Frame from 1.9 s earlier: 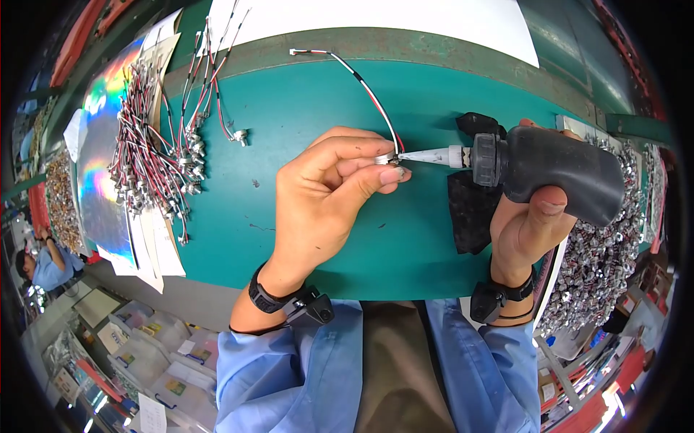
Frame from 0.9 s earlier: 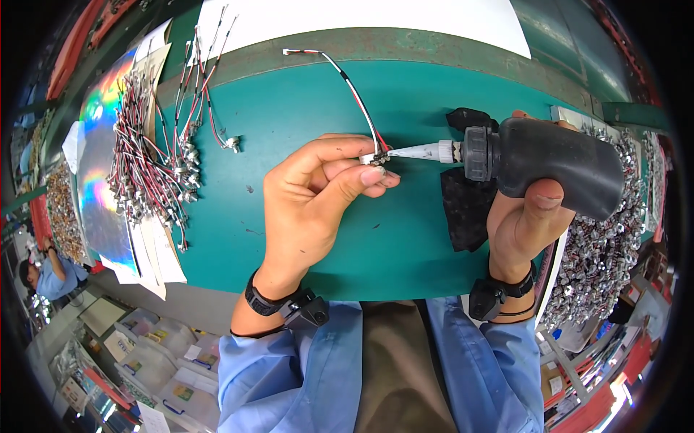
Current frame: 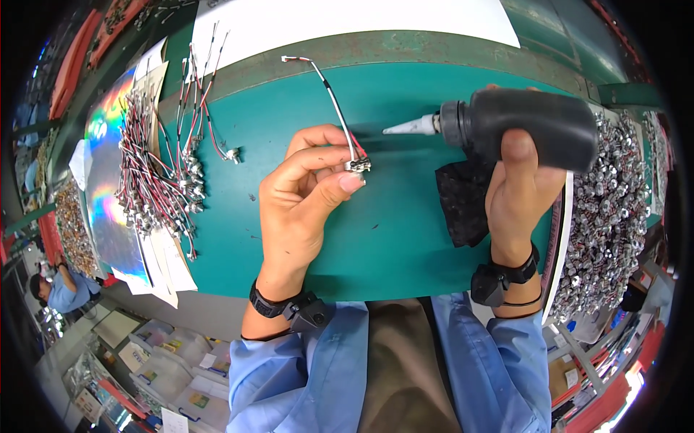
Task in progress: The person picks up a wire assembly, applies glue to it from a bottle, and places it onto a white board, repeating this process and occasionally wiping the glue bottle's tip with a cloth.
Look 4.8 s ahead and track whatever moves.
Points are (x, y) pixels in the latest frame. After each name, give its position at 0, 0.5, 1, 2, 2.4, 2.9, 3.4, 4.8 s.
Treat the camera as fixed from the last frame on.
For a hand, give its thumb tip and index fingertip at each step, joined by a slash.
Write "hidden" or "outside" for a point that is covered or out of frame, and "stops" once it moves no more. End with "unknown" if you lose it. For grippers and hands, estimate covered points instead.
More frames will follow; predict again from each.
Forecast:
dark glue bottle with nozzle: (515, 126) (605, 104) (594, 85) (568, 132) (574, 129) (545, 142) (509, 170) (503, 169)
wire assembly with metal knob: (339, 110) hidden outside hidden hidden hidden hidden hidden
wire assembly with metal knob: (206, 108) (206, 108) (207, 110) (210, 113) (239, 103) (353, 93) (335, 95) hidden
right hand: (516, 138)/(524, 91) (627, 114)/(610, 90) (618, 96)/(599, 74) (608, 140)/(579, 106) (613, 139)/(584, 102) (587, 166)/(554, 100) (518, 220)/(536, 115) (502, 216)/(527, 116)

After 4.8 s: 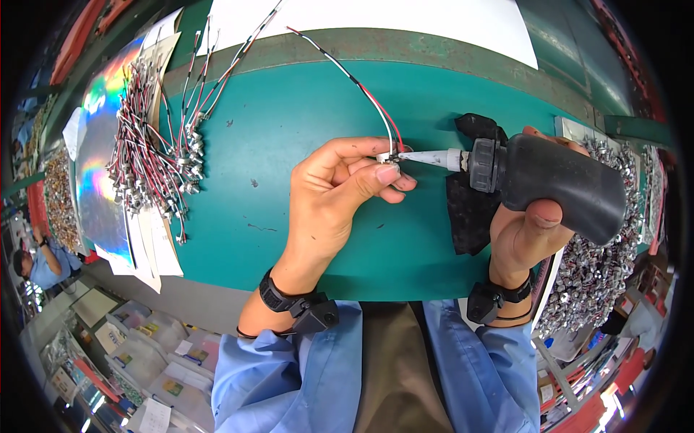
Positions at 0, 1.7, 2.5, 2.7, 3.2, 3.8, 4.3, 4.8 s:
dark glue bottle with nozzle: (544, 176) (626, 146) (638, 131) (639, 141) (605, 184) (612, 178) (607, 172) (626, 210)
wire assembly with metal knob: hidden hidden hidden hidden hidden (171, 108) (153, 127) (161, 123)
right hand: (549, 219)/(564, 132) (649, 167)/(636, 138) (654, 146)/(641, 126) (656, 159)/(644, 131) (641, 204)/(619, 154) (645, 194)/(619, 148) (640, 189)/(620, 145) (651, 229)/(639, 185)

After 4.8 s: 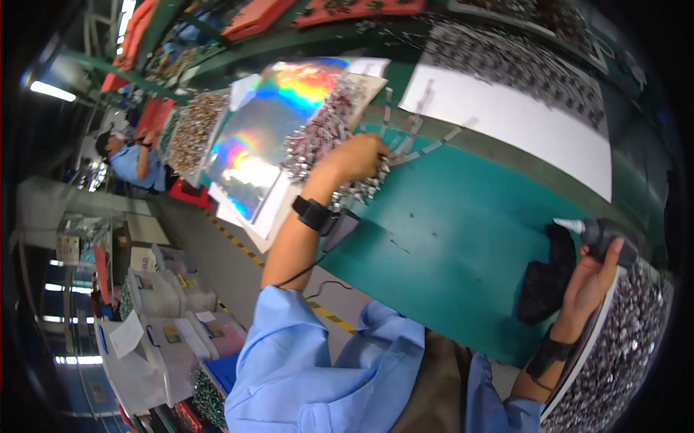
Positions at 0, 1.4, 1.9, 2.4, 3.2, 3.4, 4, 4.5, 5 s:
dark glue bottle with nozzle: (605, 238) (572, 223) (569, 222) (569, 222) (572, 223) (572, 222) (585, 212) (624, 221) (646, 219)
wire assembly with metal knob: (407, 141) hidden (509, 170) (509, 170) (514, 172) (514, 172) (509, 170) (543, 127) (572, 80)
right hand: (620, 245)/(613, 226) (572, 232)/(586, 208) (568, 233)/(583, 208) (568, 232)/(583, 209) (569, 231)/(589, 211) (572, 231)/(586, 209) (587, 213)/(591, 204) (635, 226)/(628, 215) (654, 227)/(649, 216)

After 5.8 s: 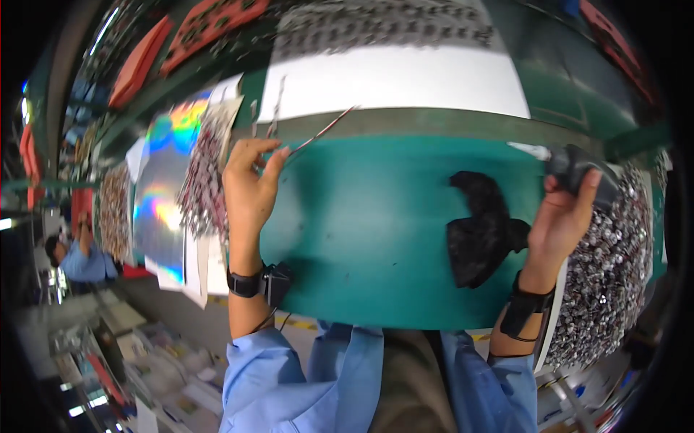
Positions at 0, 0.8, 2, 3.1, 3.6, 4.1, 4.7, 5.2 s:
dark glue bottle with nozzle: (577, 171) (456, 199) (444, 202) (440, 212) (442, 209) (442, 208) (452, 184) (496, 168)
wire assembly with metal knob: (320, 133) (266, 152) (362, 170) (357, 168) (357, 169) (356, 170) (348, 173) (344, 169)
left hand: (283, 155)/(279, 149) (253, 207)/(245, 203) (356, 222)/(361, 212) (356, 220)/(359, 211) (355, 220)/(357, 209) (354, 220)/(355, 209) (351, 226)/(352, 214) (353, 226)/(351, 212)
right hand: (597, 177)/(585, 158) (477, 199)/(460, 182) (454, 219)/(462, 169) (435, 233)/(465, 178) (436, 232)/(464, 176) (437, 230)/(463, 176) (452, 193)/(465, 161) (519, 170)/(504, 152)

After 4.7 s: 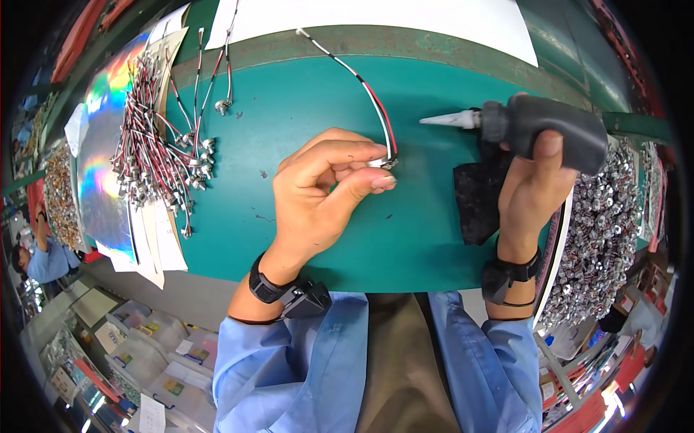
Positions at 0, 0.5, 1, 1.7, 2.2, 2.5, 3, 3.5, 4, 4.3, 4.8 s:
dark glue bottle with nozzle: (539, 128) (581, 123) (640, 134) (643, 145) (605, 161) (598, 155) (567, 153) (556, 158) stops
wire assembly with metal knob: (228, 56) (228, 56) (228, 56) (228, 56) (239, 50) (347, 67) (382, 78) stops
right hand: (552, 142)/(551, 101) (611, 136)/(590, 107) (655, 150)/(645, 125) (657, 163)/(650, 136) (634, 178)/(615, 135) (625, 174)/(603, 127) (597, 183)/(585, 119) (571, 193)/(574, 119) (564, 195)/(571, 120) stops

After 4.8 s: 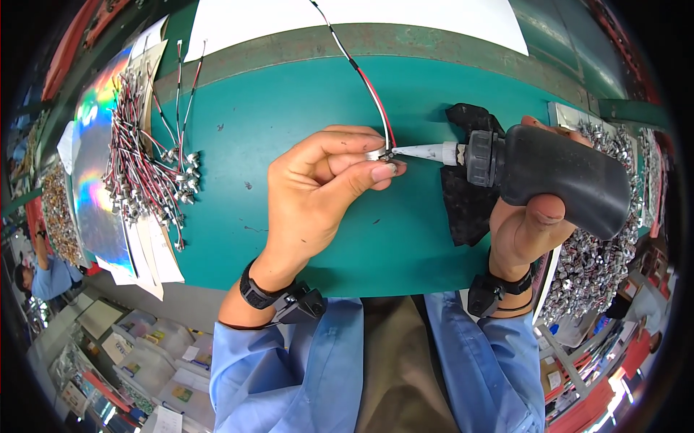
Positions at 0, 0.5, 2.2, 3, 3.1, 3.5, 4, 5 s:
dark glue bottle with nozzle: (544, 170) (548, 166) hidden (659, 164) (652, 165) (602, 180) (611, 172) (568, 146)
wire assembly with metal knob: hidden hidden hidden hidden hidden hidden (117, 166) (405, 59)

